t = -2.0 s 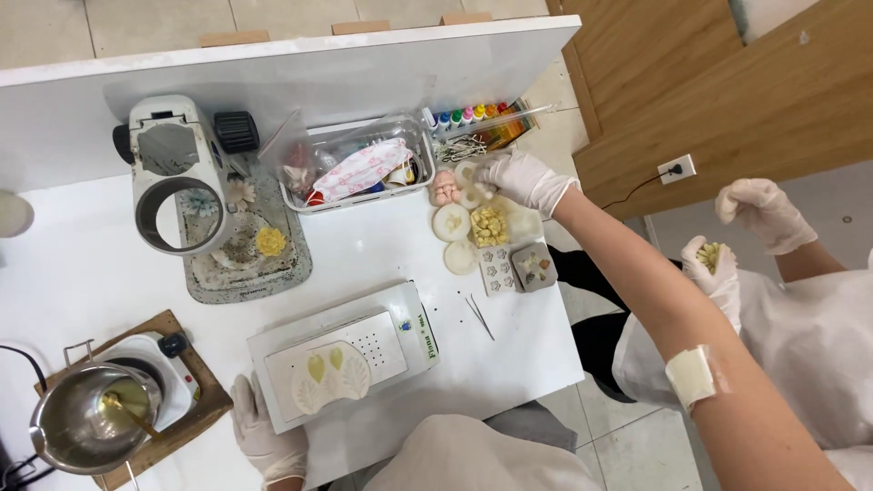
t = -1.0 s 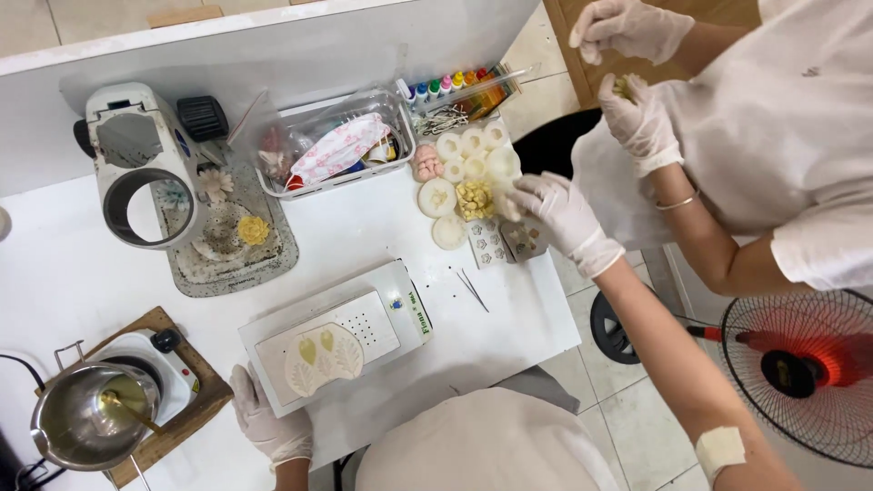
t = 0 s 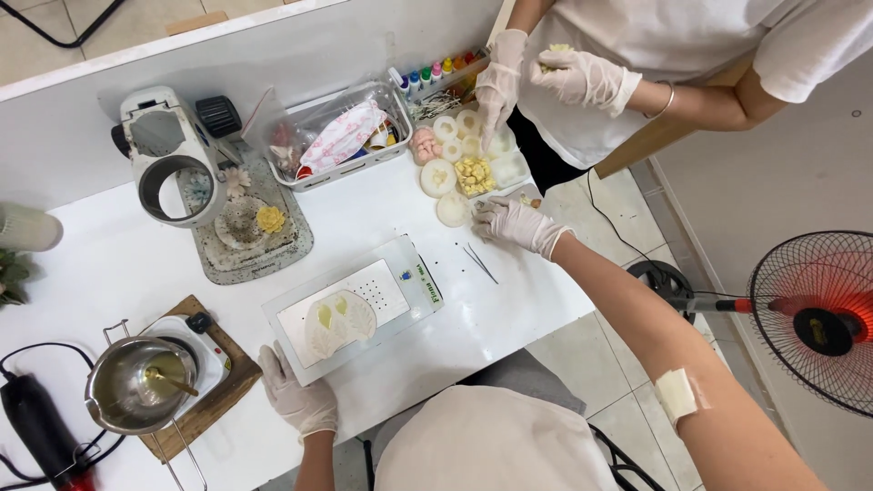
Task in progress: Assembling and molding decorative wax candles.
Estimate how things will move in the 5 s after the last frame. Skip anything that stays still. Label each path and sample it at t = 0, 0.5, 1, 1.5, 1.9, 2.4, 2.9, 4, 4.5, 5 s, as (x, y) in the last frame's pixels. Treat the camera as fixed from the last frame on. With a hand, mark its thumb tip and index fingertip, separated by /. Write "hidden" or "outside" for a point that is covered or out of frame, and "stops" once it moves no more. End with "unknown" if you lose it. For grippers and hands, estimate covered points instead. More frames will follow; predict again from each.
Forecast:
white wax figurine: (483, 222) (483, 221) (492, 221) (488, 224) (486, 223) (459, 213) (456, 133) (461, 126) stops
left hand: (304, 361)/(281, 341) (303, 363)/(278, 343) (307, 365)/(280, 345) (306, 367)/(276, 345) (307, 364)/(279, 342) (307, 360)/(280, 339) (304, 359)/(277, 339) (310, 357)/(281, 331) (317, 357)/(285, 332) (323, 358)/(295, 332)
right hand: (494, 232)/(480, 228) (493, 230)/(477, 223) (493, 242)/(495, 196) (492, 236)/(484, 207) (494, 239)/(483, 217) (470, 228)/(456, 205) (471, 150)/(454, 119) (363, 192)/(350, 171) (259, 210)/(228, 175) (235, 188)/(193, 166)

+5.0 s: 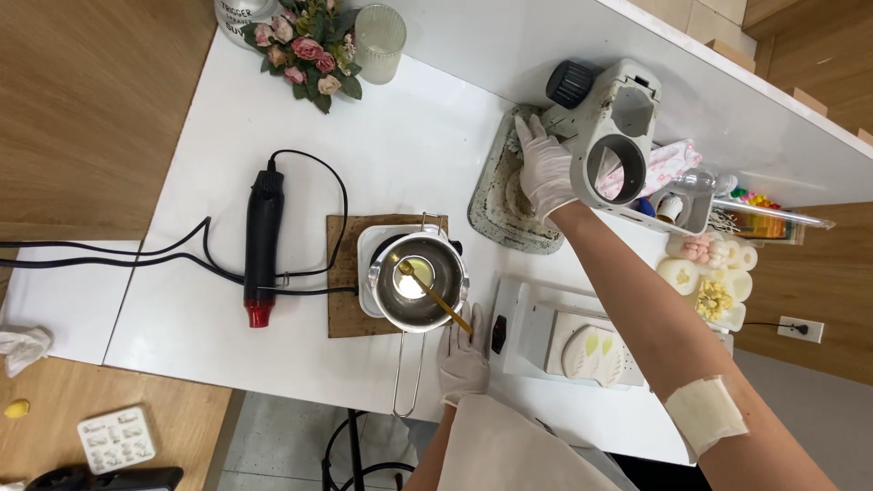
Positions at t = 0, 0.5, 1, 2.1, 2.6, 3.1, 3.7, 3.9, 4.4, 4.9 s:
blue wax flower: (525, 147) (520, 147) (539, 183) (717, 310) (731, 375) (779, 293) (743, 262) (758, 274) stops
left hand: (476, 344)/(473, 307) (477, 344)/(476, 310) (480, 343)/(476, 304) (497, 344)/(483, 318) (532, 339)/(513, 316) (525, 341)/(504, 317) (497, 342)/(487, 314) (498, 343)/(488, 314) (498, 352)/(495, 323) (492, 353)/(491, 321)
right hand: (539, 163)/(521, 115) (528, 158)/(534, 130) (525, 199)/(543, 171) (708, 311)/(676, 284) (715, 384)/(697, 353) (736, 297)/(752, 278) (707, 271)/(730, 245) (730, 275)/(760, 249) (666, 259)/(663, 240) (546, 157)/(542, 162)

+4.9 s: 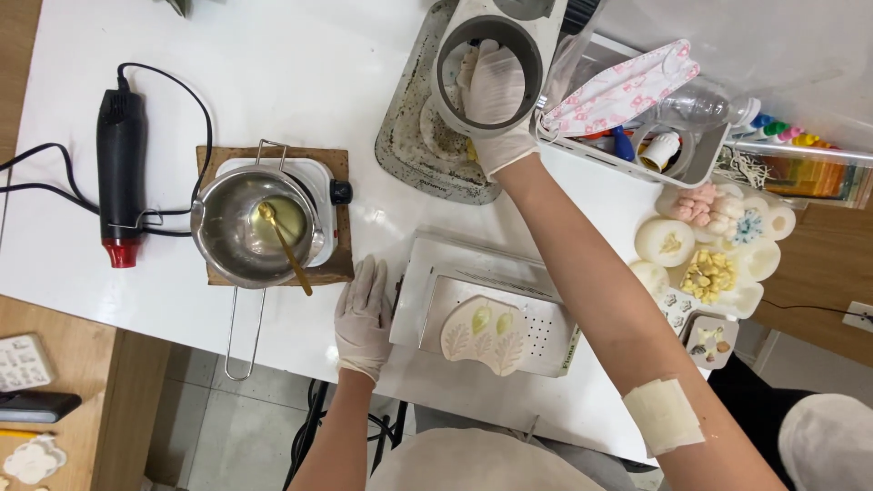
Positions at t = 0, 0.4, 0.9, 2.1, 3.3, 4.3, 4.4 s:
pale pink wax flower: (468, 68) (464, 82) (584, 195) (731, 222) (762, 238) stops
yellow wax flower: (472, 150) (472, 150) (472, 150) (472, 150) (474, 145) (669, 250) (667, 246)
left hand: (382, 298)/(380, 261) (380, 297)/(379, 264) (383, 294)/(376, 258) (382, 280)/(375, 248) (377, 292)/(376, 263) stops
right hand: (465, 58)/(465, 67) (467, 68)/(460, 72) (559, 201)/(577, 169) (747, 215)/(749, 212) (470, 164)/(482, 118) (639, 253)/(687, 220) (638, 253)/(687, 221)

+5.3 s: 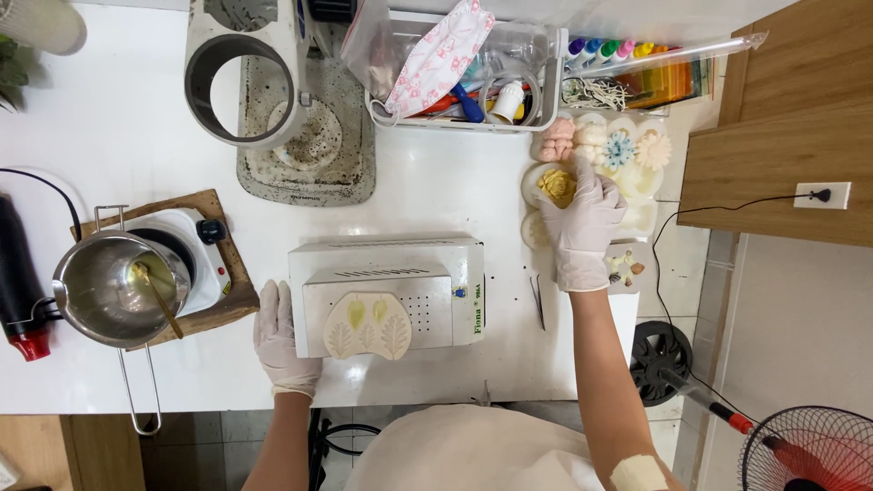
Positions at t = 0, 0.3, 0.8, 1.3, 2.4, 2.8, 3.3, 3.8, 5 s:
white silicone leaf mold: (367, 325) (367, 325) (367, 325) (367, 325) (380, 291) (381, 305) (378, 317) (392, 325) outside
left hand: (309, 315)/(281, 283) (306, 315)/(282, 283) (295, 312)/(278, 281) (296, 308)/(282, 278) (344, 278)/(344, 256) (351, 294)/(360, 269) (341, 295)/(360, 277) (308, 283)/(349, 246) (372, 465)/outside
right hand: (539, 198)/(578, 156) (548, 196)/(600, 150) (632, 222)/(688, 194) (489, 290)/(510, 257) (415, 294)/(428, 263) (417, 291)/(417, 265) (426, 288)/(413, 269) (483, 288)/(435, 267) (547, 383)/(525, 403)

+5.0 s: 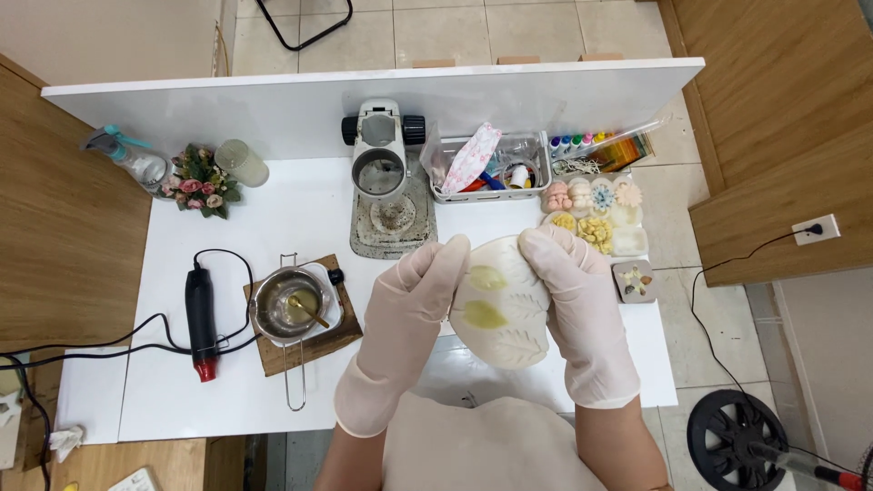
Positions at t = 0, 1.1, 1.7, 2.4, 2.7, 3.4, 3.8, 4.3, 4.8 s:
white silicone leaf mold: (501, 301) (510, 282) (462, 241) (478, 260) (478, 274) (476, 280) (475, 283) (477, 283) (485, 284)
left hand: (457, 253)/(470, 279) (465, 282)/(477, 293) (439, 274)/(454, 271) (445, 269)/(458, 268) (447, 270)/(455, 276) (444, 278)/(451, 286) (445, 277)/(452, 288) (446, 285)/(455, 287) (449, 276)/(457, 287)
right hand: (534, 238)/(526, 252) (545, 225)/(540, 201) (509, 249)/(484, 239) (509, 242)/(489, 235) (487, 257)/(490, 243) (483, 266)/(482, 248) (482, 265)/(476, 249) (483, 267)/(473, 249) (488, 265)/(486, 248)

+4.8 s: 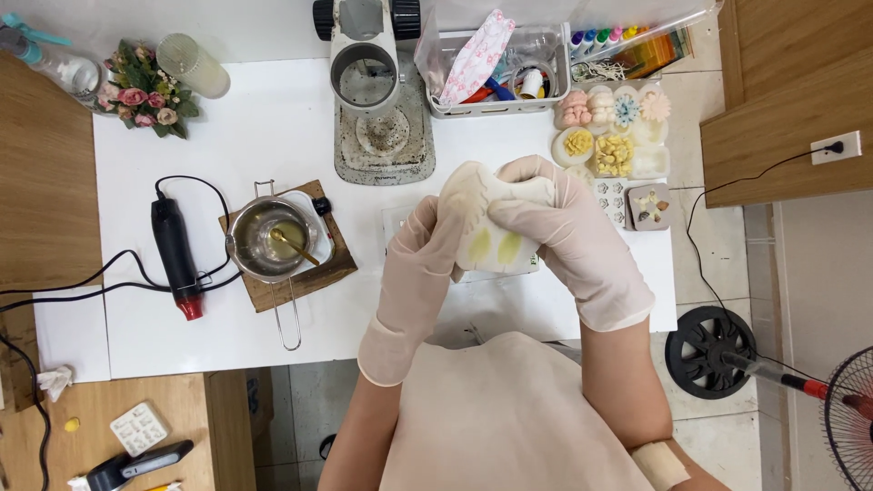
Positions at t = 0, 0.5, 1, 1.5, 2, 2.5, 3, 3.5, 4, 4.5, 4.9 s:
white silicone leaf mold: (496, 220) (467, 173) (477, 181) (483, 189) (484, 195) (475, 223) (471, 225) (471, 226) (465, 219) (465, 214) (458, 211)
left hand: (458, 212)/(466, 225) (451, 215)/(442, 186) (472, 227)/(465, 193) (456, 218)/(466, 198) (457, 228)/(465, 207) (451, 226)/(466, 216) (451, 236)/(468, 225) (455, 241)/(474, 234) (451, 238)/(466, 229) (464, 231)/(473, 219) (458, 228)/(467, 209)
right hand: (507, 200)/(503, 179) (516, 207)/(499, 211) (532, 209)/(519, 201) (530, 219)/(521, 221) (534, 219)/(510, 212) (528, 232)/(515, 223) (529, 229)/(510, 228) (530, 219)/(519, 218) (518, 214)/(499, 219) (521, 201)/(508, 207) (513, 235)/(521, 189)

